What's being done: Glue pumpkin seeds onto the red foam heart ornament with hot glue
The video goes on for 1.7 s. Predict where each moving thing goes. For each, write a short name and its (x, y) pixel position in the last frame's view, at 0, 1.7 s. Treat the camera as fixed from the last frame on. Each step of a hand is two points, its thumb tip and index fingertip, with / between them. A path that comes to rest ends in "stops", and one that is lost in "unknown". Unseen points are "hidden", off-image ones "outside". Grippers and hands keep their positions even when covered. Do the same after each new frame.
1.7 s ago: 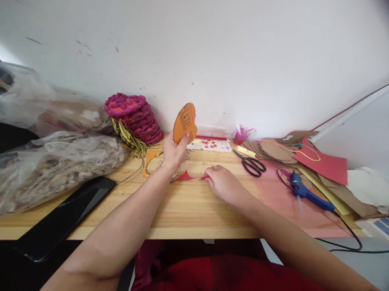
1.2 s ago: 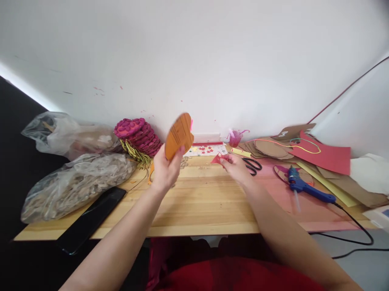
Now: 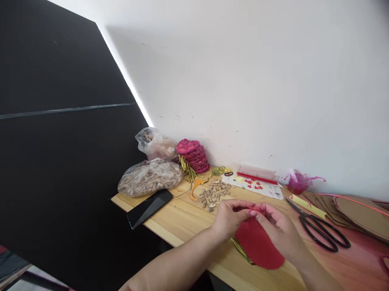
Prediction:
right hand: (252, 210)/(254, 215) (273, 200)/(275, 208)

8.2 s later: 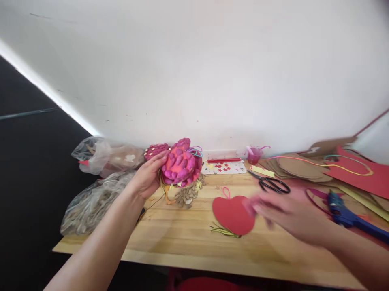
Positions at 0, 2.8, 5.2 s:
pink seed-covered ornament: (181, 163) (148, 140) (129, 139)
stack of magenta seed-covered ornaments: (157, 152) (157, 152) (142, 154)
left hand: (168, 159)/(169, 151) (151, 140)/(140, 144) (148, 146)/(142, 143)
right hand: (245, 180)/(240, 178) (201, 202)/(201, 208) (163, 142)/(152, 150)

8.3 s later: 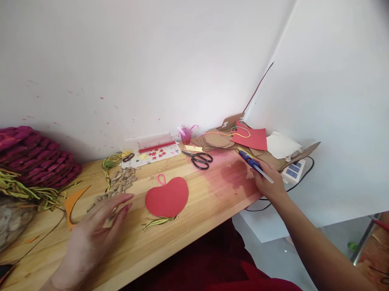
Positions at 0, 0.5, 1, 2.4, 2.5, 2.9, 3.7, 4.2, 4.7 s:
red foam heart ornament with tassel: (167, 198) (167, 198) (167, 198) (167, 198) (167, 198) (168, 199) (165, 186) stops
blue hot glue gun: (253, 164) (233, 184) (293, 168) hidden hidden (192, 177) (181, 156) (184, 157) (183, 159)
pink-stained cardboard disc: (226, 167) (221, 178) (235, 168) (230, 160) stops
left hand: (131, 209)/(134, 198) (217, 178)/(210, 186) (231, 170)/(226, 175) (161, 232)/(168, 223) (163, 238)/(171, 229) (156, 228)/(164, 216) (167, 221)/(162, 220) (108, 213)/(112, 205) (109, 206)/(114, 203)
right hand: (254, 168)/(252, 158) (244, 186)/(238, 170) (276, 178)/(278, 178) unknown

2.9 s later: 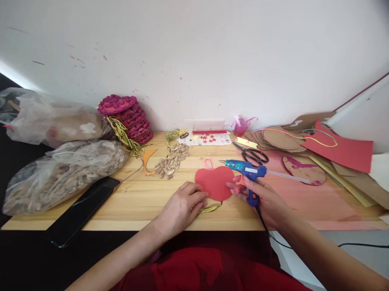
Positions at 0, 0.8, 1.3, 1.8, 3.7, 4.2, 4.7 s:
red foam heart ornament with tassel: (215, 183) (215, 170) stops
blue hot glue gun: (248, 171) (240, 146) (242, 147) (238, 149) hidden (239, 148) (245, 146)
left hand: (203, 202)/(210, 196) (215, 201)/(209, 198) (169, 174)/(172, 169) (171, 169)/(174, 168) (25, 92)/(21, 89) (42, 100)/(35, 101) (94, 105)/(100, 107)
right hand: (243, 176)/(238, 180) (235, 149)/(231, 155) (235, 151)/(230, 154) (233, 154)/(228, 157) unknown

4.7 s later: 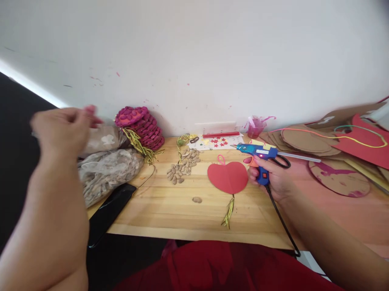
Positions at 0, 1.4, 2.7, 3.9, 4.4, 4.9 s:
red foam heart ornament with tassel: (229, 177) (224, 184) (225, 189) stops
left hand: (109, 122)/(115, 122) (203, 183)/(214, 178) (216, 162)/(218, 162) (214, 164)/(222, 164) (198, 177)/(202, 177) (197, 194)/(201, 193)

